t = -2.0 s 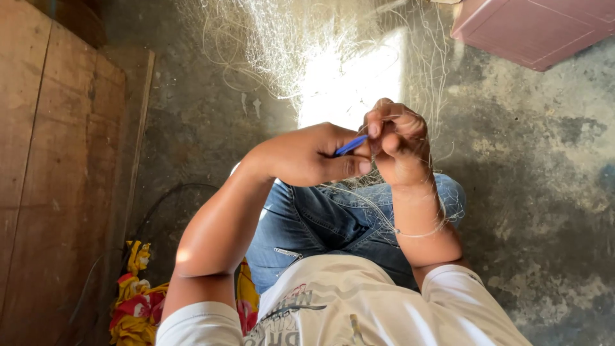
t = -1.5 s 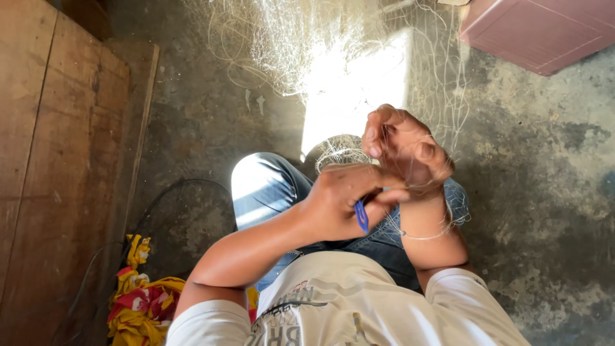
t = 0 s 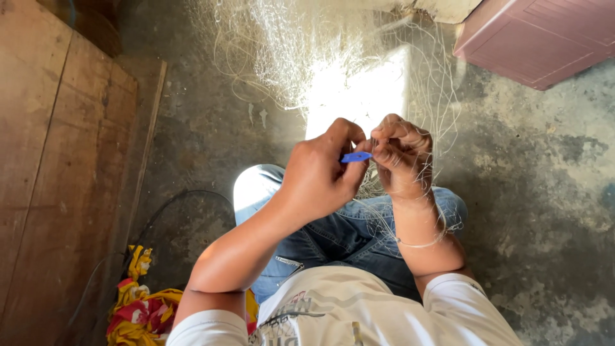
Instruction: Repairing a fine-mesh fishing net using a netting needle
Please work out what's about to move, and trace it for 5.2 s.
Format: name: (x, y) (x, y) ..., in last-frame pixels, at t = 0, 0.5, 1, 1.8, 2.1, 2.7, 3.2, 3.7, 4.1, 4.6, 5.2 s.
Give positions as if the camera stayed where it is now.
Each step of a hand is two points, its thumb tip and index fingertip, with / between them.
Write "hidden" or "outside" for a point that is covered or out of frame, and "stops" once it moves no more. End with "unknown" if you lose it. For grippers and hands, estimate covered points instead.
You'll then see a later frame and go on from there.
blue plastic netting needle: (353, 158) (356, 167) (295, 160) (133, 145) (118, 156) (90, 174) (85, 172) (98, 165) (244, 135) (342, 140) (357, 188)
white fine-mesh fishing net: (342, 73) (342, 74) (346, 73) (348, 72) (347, 72) (348, 72) (350, 72) (348, 73) (333, 74) (329, 75) (326, 70)
left hand: (364, 150)/(359, 146) (359, 167)/(355, 161) (316, 162)/(324, 140) (143, 152)/(163, 156) (113, 165)/(151, 161) (74, 186)/(117, 175) (82, 175)/(119, 176) (94, 167)/(126, 166) (237, 139)/(252, 117) (320, 148)/(339, 127) (351, 199)/(357, 193)
right hand: (378, 146)/(377, 134) (379, 144)/(380, 132) (392, 133)/(388, 127) (390, 134)/(392, 130) (393, 137)/(390, 131) (392, 136)/(390, 130) (391, 136)/(389, 130) (390, 136)/(388, 130) (351, 149)/(353, 144) (350, 156)/(354, 150) (374, 143)/(376, 139)

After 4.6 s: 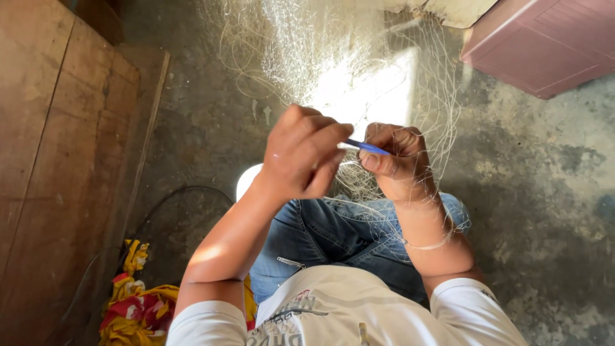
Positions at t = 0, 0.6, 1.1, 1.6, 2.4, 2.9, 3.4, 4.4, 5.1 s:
blue plastic netting needle: (361, 146) (372, 195) (367, 160) (287, 249) (277, 280) (274, 305) (387, 319) (413, 155) (326, 186)
white fine-mesh fishing net: (346, 77) (343, 71) (343, 80) (341, 80) (337, 81) (351, 76) (370, 77) (363, 75) (369, 80)
left hand: (339, 153)/(359, 132) (366, 206)/(371, 200) (353, 162)/(366, 158) (285, 233)/(307, 230) (293, 278)/(314, 275) (288, 284)/(315, 308) (391, 311)/(409, 325) (408, 166)/(420, 136) (310, 189)/(322, 192)
right hand: (363, 161)/(367, 155) (388, 148)/(390, 144) (401, 148)/(403, 145) (403, 151)/(400, 149) (413, 150)/(411, 148) (416, 151)/(412, 149) (415, 173)/(434, 157) (470, 152)/(418, 169) (446, 172)/(430, 160)

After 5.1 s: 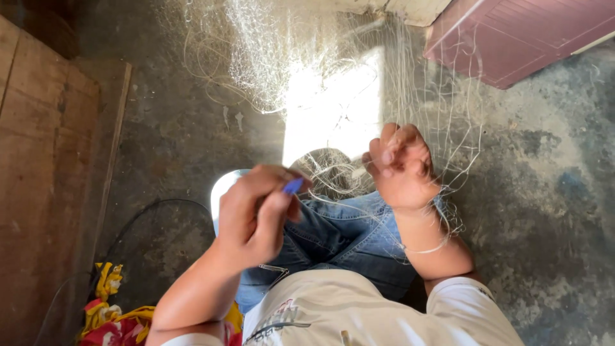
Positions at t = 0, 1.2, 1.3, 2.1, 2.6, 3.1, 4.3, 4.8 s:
blue plastic netting needle: (292, 186) (359, 293) (347, 266) (376, 156) (291, 187) (224, 258) (356, 70) (264, 97)
white fine-mesh fishing net: (329, 79) (325, 73) (325, 74) (330, 76) (326, 75) (322, 77) (310, 68) (321, 75)
left hand: (276, 192)/(290, 193) (350, 296)/(379, 276) (333, 260)/(354, 254) (362, 153)/(375, 145) (284, 182)/(295, 188) (252, 256)/(273, 268) (385, 79)/(389, 55) (297, 105)/(301, 105)
right hand: (411, 164)/(395, 153) (380, 169)/(380, 142) (388, 158)/(388, 143) (442, 150)/(380, 162) (397, 154)/(378, 151) (394, 156)/(386, 145) (425, 134)/(410, 137) (419, 122)/(408, 123)

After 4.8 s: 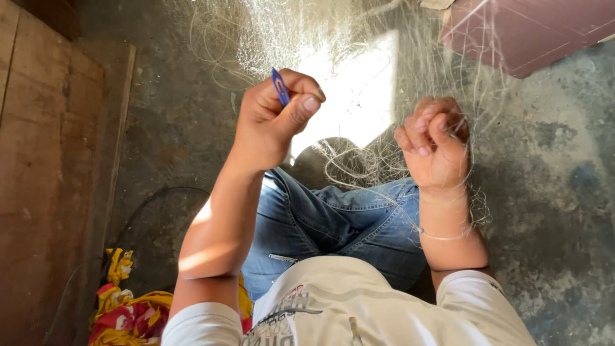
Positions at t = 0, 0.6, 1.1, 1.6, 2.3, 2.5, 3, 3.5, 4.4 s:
blue plastic netting needle: (281, 89) (258, 96) (270, 91) (250, 88) (384, 138) (377, 139) (380, 151) (366, 143) (390, 144)
left hand: (316, 98)/(319, 98) (294, 103)/(299, 101) (303, 99)/(308, 97) (256, 94)/(267, 79) (373, 136)/(386, 132) (386, 149)/(384, 141) (398, 169)/(373, 139) (388, 163)/(372, 131) (379, 137)/(392, 126)
right hand: (442, 117)/(430, 118) (432, 107)/(423, 106) (449, 118)/(438, 117) (424, 137)/(442, 131) (400, 154)/(428, 132) (395, 155)/(422, 136) (391, 162)/(416, 140) (396, 158)/(421, 137) (394, 159)/(426, 137)

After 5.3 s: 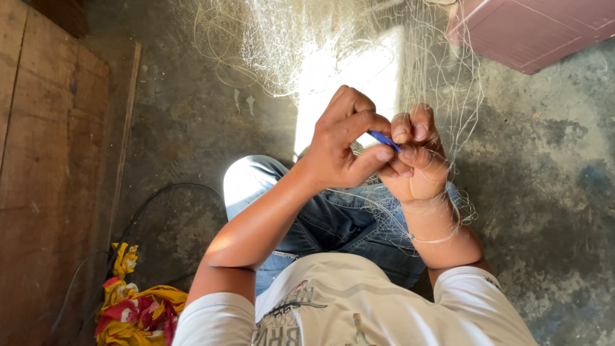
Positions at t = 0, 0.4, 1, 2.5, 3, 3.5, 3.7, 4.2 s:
blue plastic netting needle: (381, 138) (397, 149) (111, 106) (409, 83) (389, 89) (166, 254) (345, 204) (369, 186)
white fine-mesh fishing net: (341, 63) (343, 63) (354, 63) (325, 53) (337, 46) (352, 58) (346, 57) (342, 58)
left hand: (392, 154)/(389, 136) (402, 161)/(393, 129) (15, 70)/(38, 54) (399, 89)/(408, 83) (391, 99)/(398, 79) (225, 235)/(244, 231) (337, 208)/(347, 194) (368, 197)/(380, 175)
right hand: (402, 149)/(421, 136) (395, 152)/(416, 135) (439, 138)/(434, 121) (457, 139)/(451, 134) (447, 141)/(442, 135) (439, 149)/(450, 131) (430, 140)/(454, 127) (463, 172)/(452, 132)

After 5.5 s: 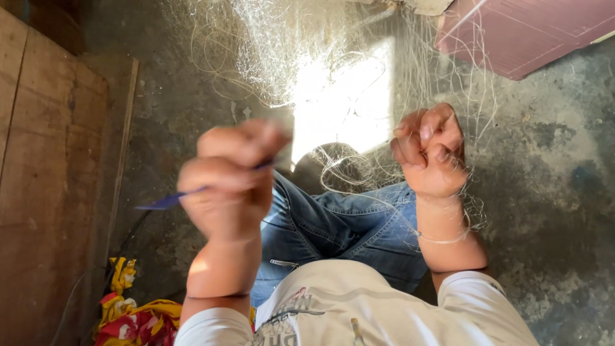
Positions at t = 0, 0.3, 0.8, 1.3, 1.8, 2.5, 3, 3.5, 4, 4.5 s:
blue plastic netting needle: (183, 196) (304, 161) (337, 223) (339, 229) (326, 229) (196, 220) (315, 248) (374, 260) (453, 249) (347, 103)
left hand: (240, 175)/(258, 177) (302, 167)/(308, 157) (332, 212)/(351, 210) (333, 218)/(350, 214) (321, 217)/(341, 215) (241, 206)/(247, 201) (309, 237)/(338, 230) (368, 247)/(393, 236) (432, 250)/(461, 218) (339, 103)/(335, 95)
right hand: (433, 150)/(427, 136) (442, 149)/(430, 136) (447, 145)/(428, 134) (442, 145)/(424, 132) (438, 161)/(420, 140) (442, 158)/(419, 141) (435, 160)/(430, 142) (393, 142)/(409, 135) (406, 125)/(421, 130) (427, 121)/(432, 123)

